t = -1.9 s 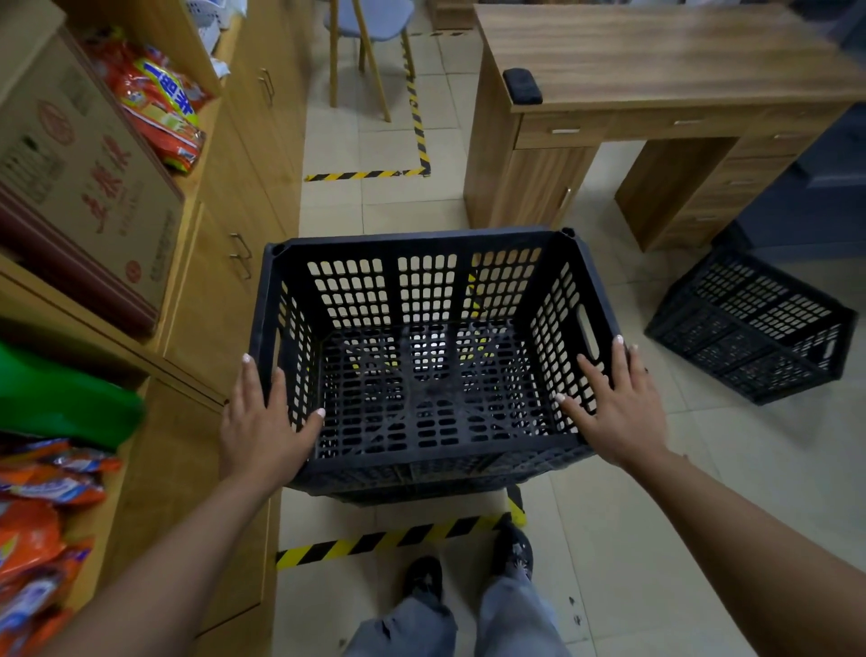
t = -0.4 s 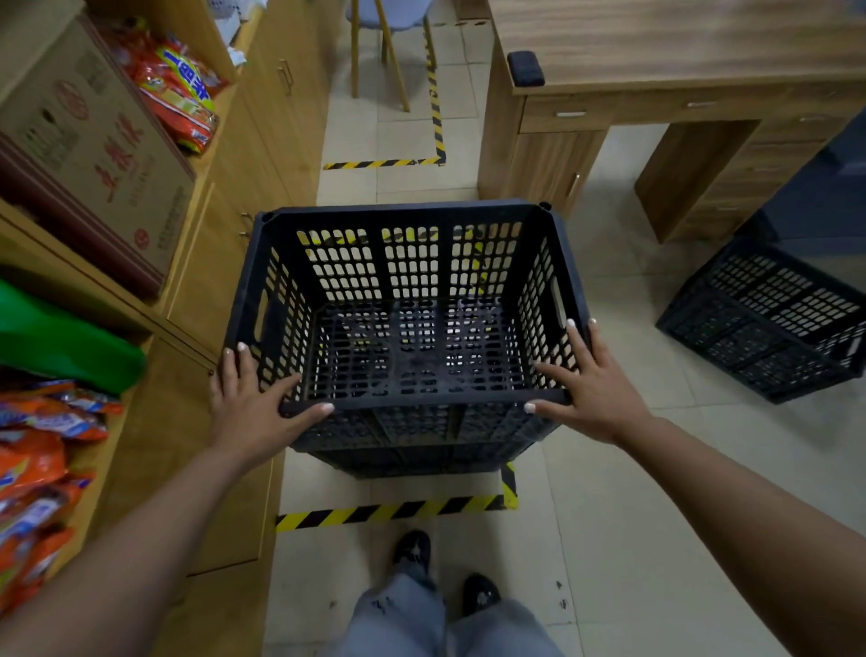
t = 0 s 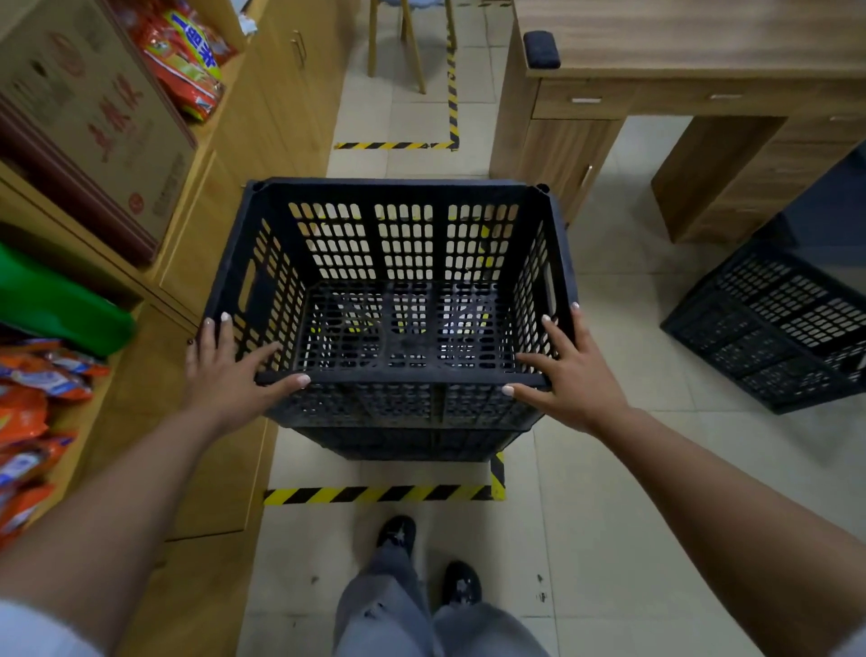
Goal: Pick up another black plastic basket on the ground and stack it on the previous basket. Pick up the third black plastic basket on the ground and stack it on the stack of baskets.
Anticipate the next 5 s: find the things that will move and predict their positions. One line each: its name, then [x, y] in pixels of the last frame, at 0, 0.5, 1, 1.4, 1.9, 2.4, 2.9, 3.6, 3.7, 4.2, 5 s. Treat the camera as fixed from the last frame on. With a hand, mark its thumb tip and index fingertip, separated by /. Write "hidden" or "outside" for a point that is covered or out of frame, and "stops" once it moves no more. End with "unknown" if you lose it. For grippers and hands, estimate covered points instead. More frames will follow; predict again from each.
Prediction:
left hand: [304, 373]/[276, 338] [302, 372]/[277, 328] [292, 370]/[272, 330] [300, 374]/[276, 336] [301, 374]/[277, 338] [305, 357]/[280, 301] [593, 285]/[587, 210] outside outside outside outside
right hand: [507, 381]/[517, 351] [493, 384]/[512, 353] [479, 390]/[503, 360] [488, 387]/[509, 358] [488, 390]/[510, 355] [500, 380]/[535, 319] [751, 382]/[773, 314] outside outside outside outside

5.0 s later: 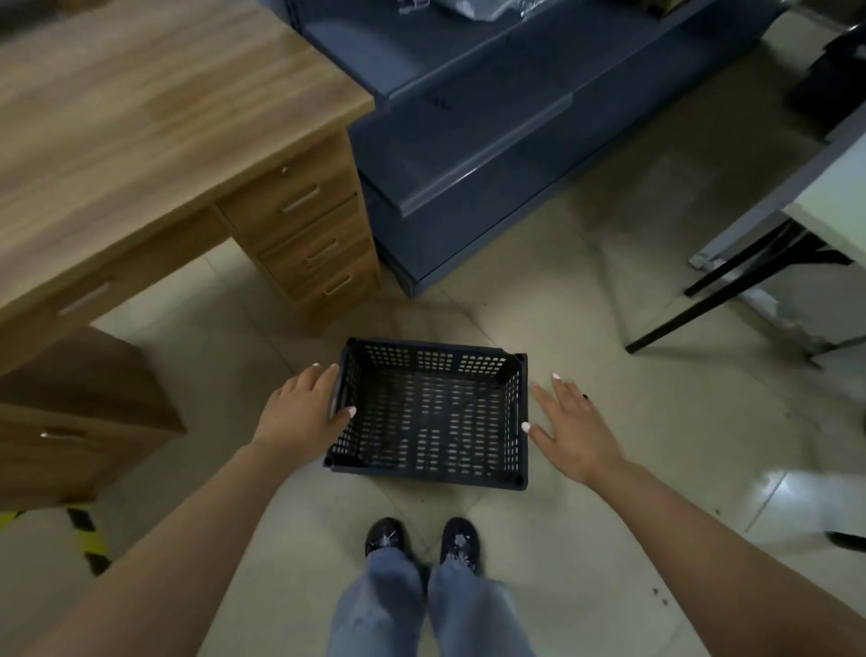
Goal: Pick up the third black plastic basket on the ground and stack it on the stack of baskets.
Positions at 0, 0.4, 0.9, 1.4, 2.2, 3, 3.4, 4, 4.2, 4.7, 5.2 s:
black plastic basket: [430, 412] [430, 412] [430, 417] [429, 422] [422, 426] outside outside hidden hidden hidden hidden
left hand: [353, 402]/[333, 358] [363, 411]/[351, 381] [361, 413]/[351, 389] [365, 413]/[352, 388] [267, 385]/[240, 343] unknown
right hand: [526, 417]/[536, 373] [503, 425]/[515, 395] [497, 429]/[508, 402] [499, 415]/[516, 388] [579, 398]/[598, 365] outside/[524, 532] unknown

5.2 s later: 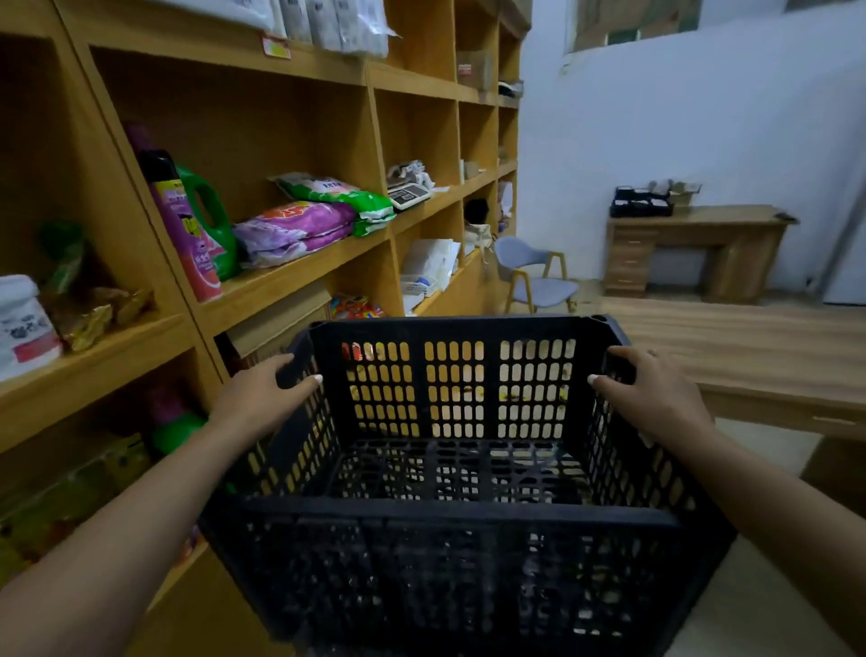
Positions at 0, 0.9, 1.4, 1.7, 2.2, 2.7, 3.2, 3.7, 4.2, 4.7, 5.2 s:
black plastic basket: [463, 485] [412, 480] [421, 480] [403, 472] [381, 463] [375, 462] [379, 463] [337, 459] [334, 474] [336, 475] [321, 474]
left hand: [323, 370]/[291, 352] [311, 406]/[283, 352] [311, 427]/[282, 354] [304, 423]/[286, 350] [285, 403]/[288, 338] [299, 393]/[294, 337] [303, 390]/[294, 338] [277, 404]/[300, 373] [240, 453]/[288, 407] [246, 463]/[274, 436] [234, 422]/[277, 409]
right hand: [586, 376]/[609, 349] [597, 454]/[587, 384] [639, 447]/[592, 381] [626, 445]/[597, 383] [602, 443]/[580, 390] [535, 449]/[584, 395] [533, 444]/[583, 401] [421, 476]/[496, 448] [413, 516]/[473, 462] [413, 551]/[481, 504] [402, 511]/[483, 467]

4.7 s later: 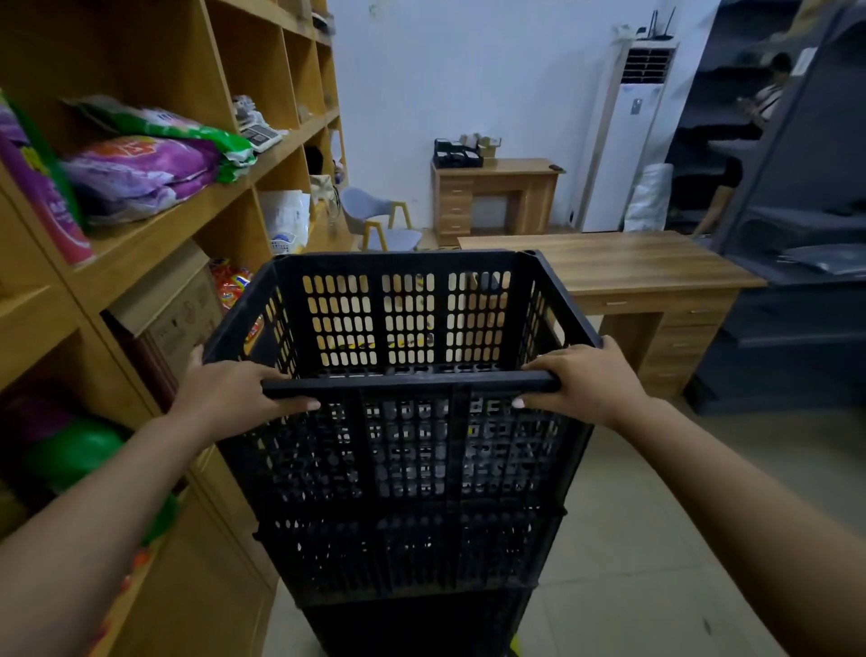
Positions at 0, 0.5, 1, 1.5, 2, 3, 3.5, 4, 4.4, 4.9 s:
left hand: [318, 397]/[292, 384] [297, 360]/[289, 356] [279, 356]/[266, 297] [234, 352]/[259, 300] [230, 358]/[254, 311] [288, 350]/[258, 328] [284, 345]/[255, 327] [280, 336]/[251, 325] [289, 348]/[258, 320] [292, 352]/[261, 323]
right hand: [514, 404]/[522, 372] [518, 370]/[521, 343] [542, 350]/[539, 296] [570, 328]/[540, 293] [568, 336]/[539, 303] [522, 341]/[543, 327] [521, 343]/[543, 331] [517, 341]/[541, 327] [510, 350]/[531, 326] [509, 352]/[530, 327]

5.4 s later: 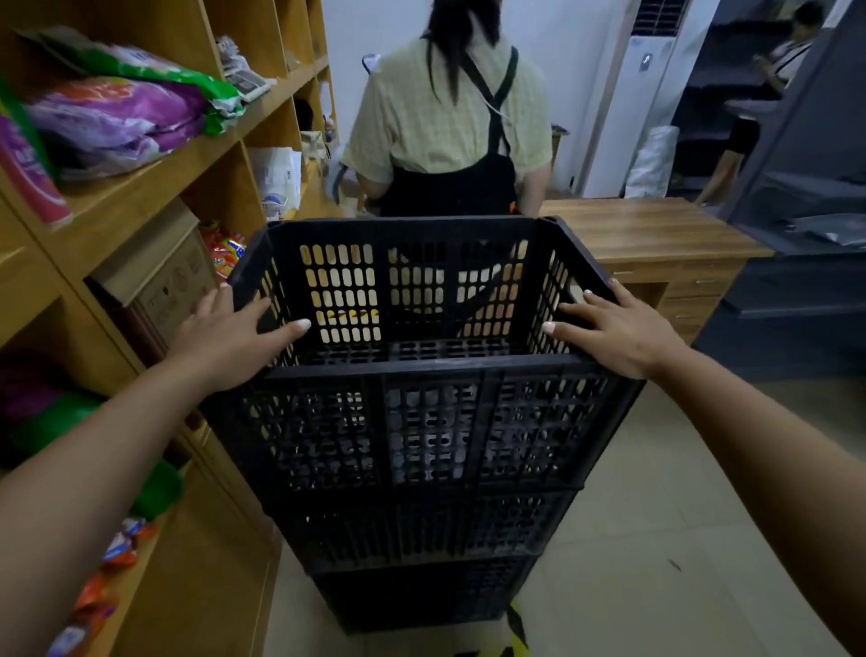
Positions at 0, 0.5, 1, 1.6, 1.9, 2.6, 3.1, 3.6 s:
right hand: [546, 326]/[560, 303] [552, 331]/[554, 307] [547, 330]/[556, 306] [551, 326]/[558, 309] [548, 330]/[557, 315] [547, 326]/[553, 314] [557, 318]/[563, 322] [568, 320]/[565, 315]

